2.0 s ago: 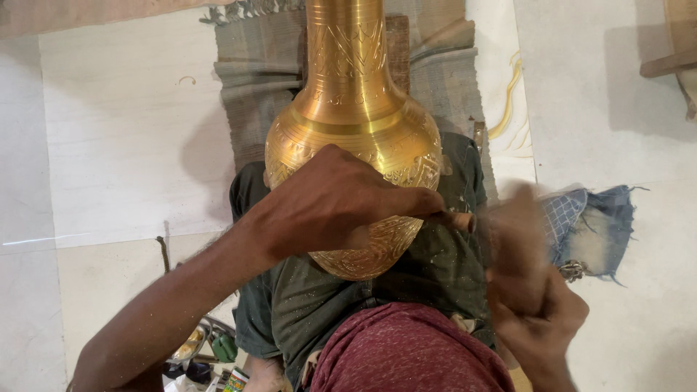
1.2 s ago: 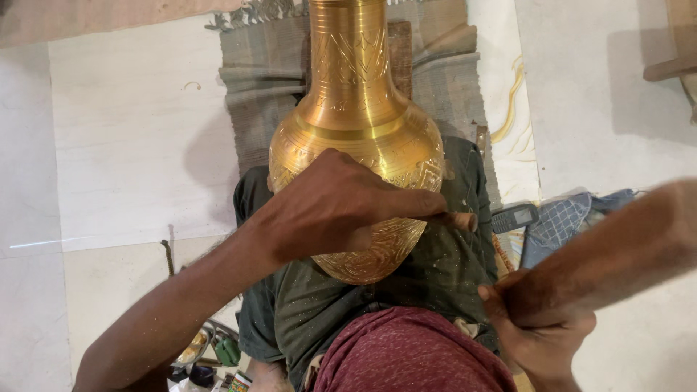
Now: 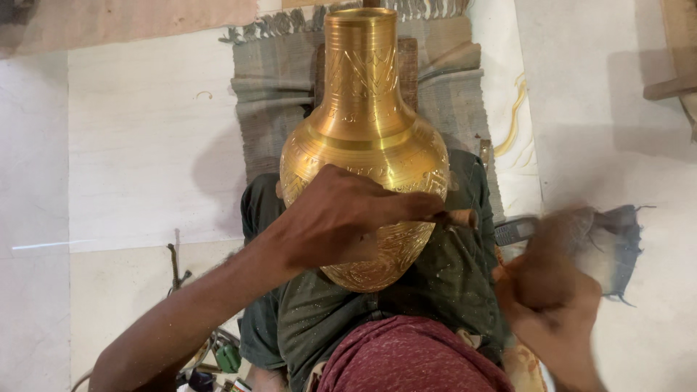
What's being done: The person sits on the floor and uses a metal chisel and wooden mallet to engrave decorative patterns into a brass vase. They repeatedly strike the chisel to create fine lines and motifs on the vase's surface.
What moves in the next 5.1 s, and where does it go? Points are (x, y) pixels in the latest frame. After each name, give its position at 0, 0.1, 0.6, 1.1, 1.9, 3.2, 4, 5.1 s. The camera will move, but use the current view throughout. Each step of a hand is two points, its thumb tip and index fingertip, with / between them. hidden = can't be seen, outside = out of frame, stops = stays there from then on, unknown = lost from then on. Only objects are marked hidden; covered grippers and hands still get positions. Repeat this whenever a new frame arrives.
wooden mallet: (550, 259) (547, 212) (616, 246) (482, 208) (562, 205) (486, 204) (447, 188) (450, 162)
metal chisel: (449, 217) (445, 215) (443, 218) (422, 214) (424, 208) (412, 201) (393, 198) (400, 191)
left hand: (383, 206)/(446, 203) (378, 207)/(444, 202) (385, 210)/(441, 203) (377, 217)/(430, 204) (373, 219)/(425, 196) (370, 217)/(411, 191) (363, 207)/(405, 181) (363, 207)/(396, 184)
right hand: (509, 276)/(525, 274) (506, 275)/(522, 267) (503, 276)/(517, 287) (502, 264)/(513, 254) (512, 254)/(531, 248) (502, 254)/(512, 241) (504, 245)/(515, 224) (503, 223)/(507, 197)

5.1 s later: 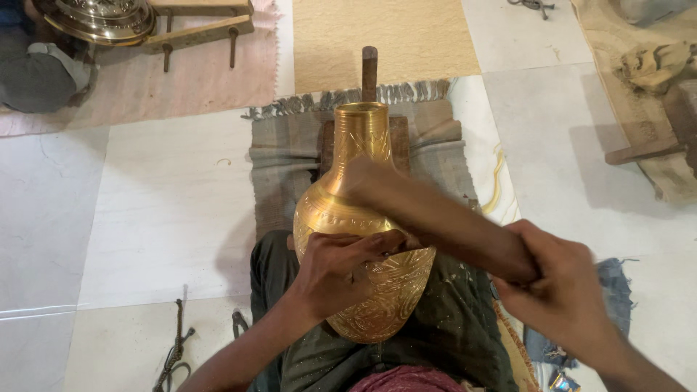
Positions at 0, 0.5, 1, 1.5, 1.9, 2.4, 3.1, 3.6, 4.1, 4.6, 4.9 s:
wooden mallet: (441, 218) (473, 196) (531, 193) (512, 270) (487, 213) (459, 192) (419, 185) (420, 162) (412, 145) (396, 208) (395, 210)
metal chisel: (399, 244) (400, 244) (327, 230) (393, 234) (405, 238) (402, 234) (396, 231) (393, 227) (390, 230) (384, 237) (377, 238)
left hand: (365, 259)/(394, 237) (359, 259)/(387, 238) (348, 245)/(343, 225) (384, 247)/(392, 223) (371, 254)/(399, 222) (369, 248)/(397, 222) (364, 244)/(387, 218) (364, 245)/(384, 217) (363, 246)/(381, 218) (366, 246)/(375, 223) (359, 245)/(371, 214)
right hand: (495, 273)/(495, 249) (497, 278)/(490, 251) (471, 268)/(486, 263) (476, 331)/(489, 301) (501, 298)/(510, 251) (519, 277)/(528, 245) (516, 271)/(514, 234) (509, 265)/(508, 230) (510, 260)/(501, 225) (510, 260)/(493, 217) (516, 265)/(502, 226)

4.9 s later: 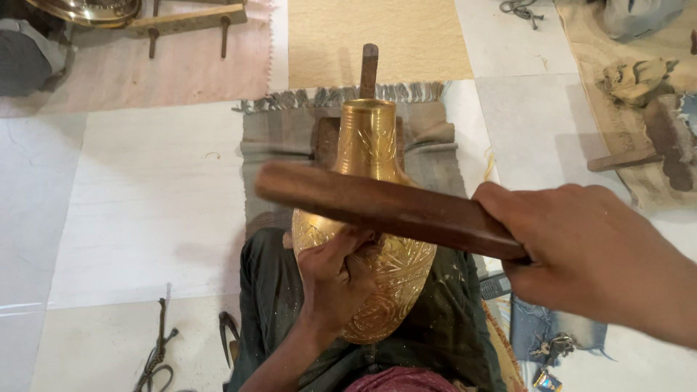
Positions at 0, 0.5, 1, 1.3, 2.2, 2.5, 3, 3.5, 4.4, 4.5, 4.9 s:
wooden mallet: (392, 210) (378, 187) (361, 173) (356, 192) (326, 189) (358, 224) (350, 226) (346, 228) (393, 125) (437, 145) (415, 222)
metal chisel: (375, 237) (375, 227) (370, 224) (369, 233) (349, 232) hidden hidden hidden (317, 244) (324, 245) (343, 252)
left hand: (355, 244)/(369, 213) (356, 240)/(367, 217) (360, 241)/(363, 220) (352, 244)/(359, 219) (354, 246)/(345, 222) (357, 252)/(347, 226) (354, 255)/(346, 225) (354, 258)/(347, 226) (352, 252)/(333, 239) (359, 256)/(337, 240) (355, 256)/(347, 240)
right hand: (511, 266)/(498, 228) (516, 257)/(499, 217) (508, 238)/(491, 213) (514, 259)/(494, 224) (486, 259)/(459, 203) (512, 262)/(478, 215) (499, 258)/(466, 209) (490, 253)/(446, 198) (458, 215)/(463, 191) (460, 233)/(472, 223) (501, 268)/(492, 229)

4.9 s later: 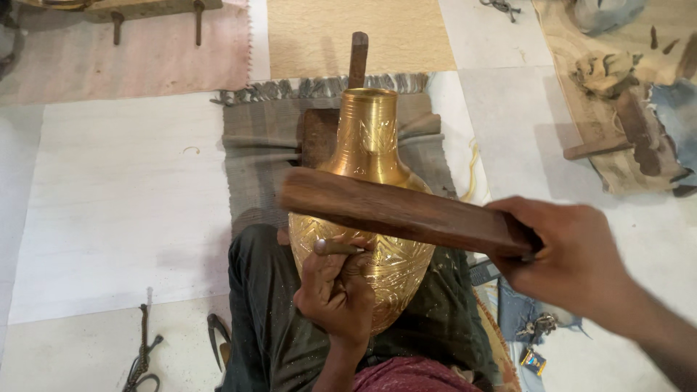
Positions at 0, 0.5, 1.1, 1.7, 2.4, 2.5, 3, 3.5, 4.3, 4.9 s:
wooden mallet: (408, 213) (359, 242) (291, 238) (318, 247) (318, 250) (286, 256) (289, 268) (294, 267) (322, 256) (277, 270)
metal chisel: (339, 247) (336, 283) (339, 281) (338, 283) (339, 281) hidden hidden hidden (341, 285) hidden
left hand: (351, 250)/(343, 235) (342, 263)/(346, 255) (341, 267)/(344, 250) (340, 266)/(339, 257) (340, 266)/(336, 255) (340, 268)/(337, 257) (345, 269)/(335, 255) (345, 266)/(343, 269) (350, 267)/(345, 266) (351, 274)/(346, 267)
right hand: (494, 256)/(484, 218) (532, 252)/(493, 205) (496, 258)/(468, 201) (490, 252)/(454, 196) (469, 254)/(432, 190) (476, 254)/(437, 194) (455, 260)/(444, 217) (450, 254)/(427, 211) (434, 241)/(431, 219) (433, 254)/(402, 202)

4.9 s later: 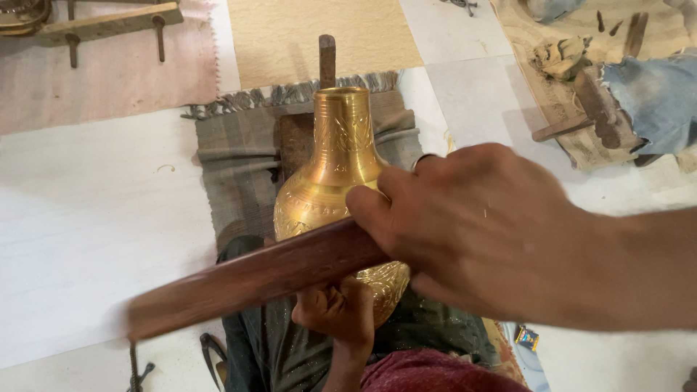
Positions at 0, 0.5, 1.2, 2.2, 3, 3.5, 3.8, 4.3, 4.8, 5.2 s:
wooden mallet: (267, 277) (261, 309) (301, 263) (479, 192) (408, 202) (362, 156) (357, 183) (382, 177) (461, 132) (423, 197)
metal chisel: hidden hidden hidden (310, 227) (357, 224) (358, 224) (362, 225) (373, 220) (386, 216) (374, 230)
left hand: (343, 275)/(337, 268) (343, 269)/(336, 267) (347, 268)/(342, 267) (337, 237)/(321, 218) (343, 242)/(348, 219) (343, 245)/(350, 223) (347, 243)/(355, 220) (350, 249)/(362, 216) (349, 249)/(372, 207) (352, 245)/(365, 213)
right hand: (419, 243)/(384, 196) (421, 258)/(386, 213) (411, 257)/(382, 223) (448, 255)/(456, 248) (443, 269)/(447, 246) (482, 203)/(463, 182) (485, 206)/(467, 185) (481, 216)/(471, 195) (495, 229)/(493, 201) (507, 219)/(498, 196)

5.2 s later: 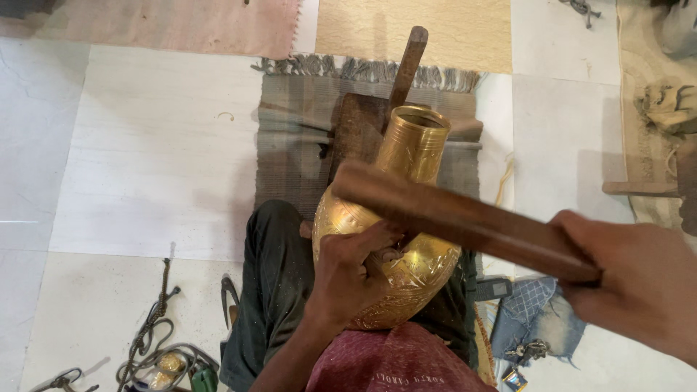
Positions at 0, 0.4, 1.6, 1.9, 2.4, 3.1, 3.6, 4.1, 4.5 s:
wooden mallet: (463, 222) (423, 216) (457, 165) (441, 225) (423, 216) (419, 212) (436, 200) (405, 192) (411, 219)
metal chisel: (404, 241) (397, 244) (408, 231) (396, 249) (397, 247) (396, 245) (411, 238) (400, 238) (391, 250)
left hand: (378, 247)/(401, 223) (375, 260)/(391, 225) (376, 241)/(403, 223) (375, 252)/(397, 233) (380, 263)/(393, 226) (376, 262)/(391, 228) (376, 253)/(398, 231) (376, 267)/(387, 231) (375, 261)/(386, 229)
right hand: (541, 275)/(541, 250) (532, 263)/(529, 235) (488, 257)/(504, 240) (531, 265)/(532, 241) (524, 258)/(525, 232) (538, 258)/(531, 230) (528, 248)/(531, 228) (520, 263)/(517, 232) (532, 260)/(527, 231)

